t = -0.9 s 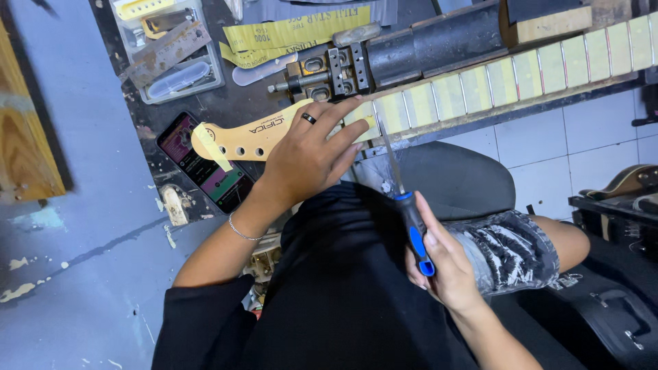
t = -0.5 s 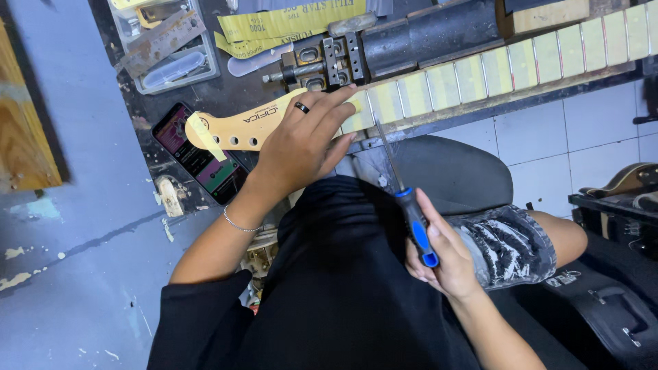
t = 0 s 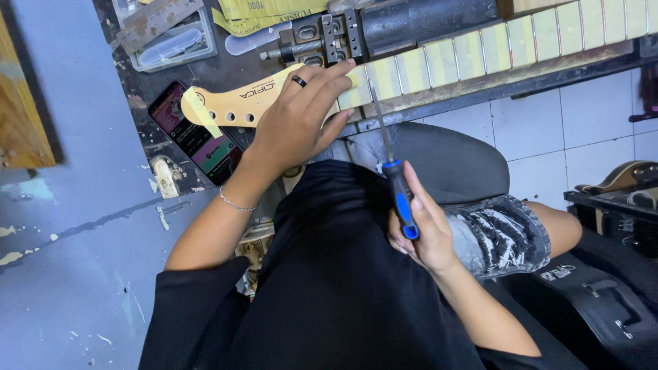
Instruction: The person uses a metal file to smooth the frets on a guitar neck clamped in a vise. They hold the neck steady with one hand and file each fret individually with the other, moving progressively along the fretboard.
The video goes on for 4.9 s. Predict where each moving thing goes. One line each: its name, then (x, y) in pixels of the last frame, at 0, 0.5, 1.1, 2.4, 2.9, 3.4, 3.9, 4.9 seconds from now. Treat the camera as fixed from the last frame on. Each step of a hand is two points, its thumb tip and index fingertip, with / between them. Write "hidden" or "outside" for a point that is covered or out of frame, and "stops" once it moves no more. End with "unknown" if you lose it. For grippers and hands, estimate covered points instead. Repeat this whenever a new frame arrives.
metal file with blue and black handle: (391, 161) (384, 148) (383, 124) (385, 162) (380, 152) (387, 132) (378, 143) (384, 167)
left hand: (352, 108)/(350, 85) (351, 109)/(347, 84) (348, 111)/(347, 83) (345, 103)/(352, 99) (345, 107)/(351, 101) (345, 106)/(348, 91) (347, 103)/(348, 89) (346, 103)/(350, 98)
right hand: (415, 201)/(409, 161) (400, 192)/(403, 148) (407, 168)/(400, 124) (382, 214)/(381, 173) (378, 200)/(378, 162) (394, 186)/(400, 140) (372, 191)/(375, 155) (382, 213)/(395, 176)

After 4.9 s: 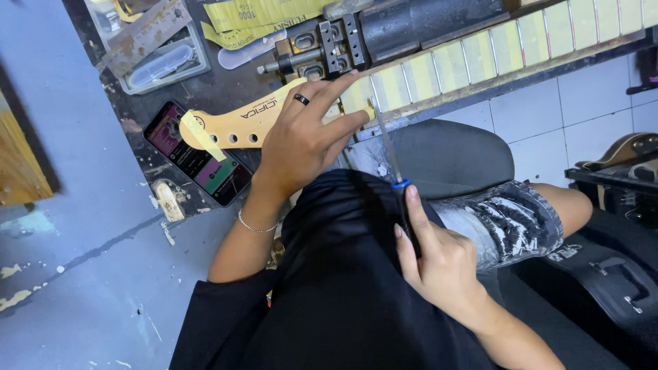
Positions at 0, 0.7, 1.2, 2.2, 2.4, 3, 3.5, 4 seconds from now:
metal file with blue and black handle: (400, 181) (400, 182) (389, 148) (400, 171) (405, 171) (401, 179) (395, 165) (393, 138)
left hand: (358, 121)/(363, 116) (357, 124)/(366, 117) (359, 121)/(363, 112) (356, 128)/(370, 121) (361, 125)/(369, 117) (362, 123)/(370, 114) (362, 122)/(367, 103) (363, 121)/(368, 95)
right hand: (401, 228)/(413, 191) (404, 233)/(413, 190) (394, 199)/(404, 152) (413, 218)/(413, 173) (427, 219)/(425, 171) (418, 227)/(413, 182) (416, 210)/(411, 167) (423, 182)/(413, 137)

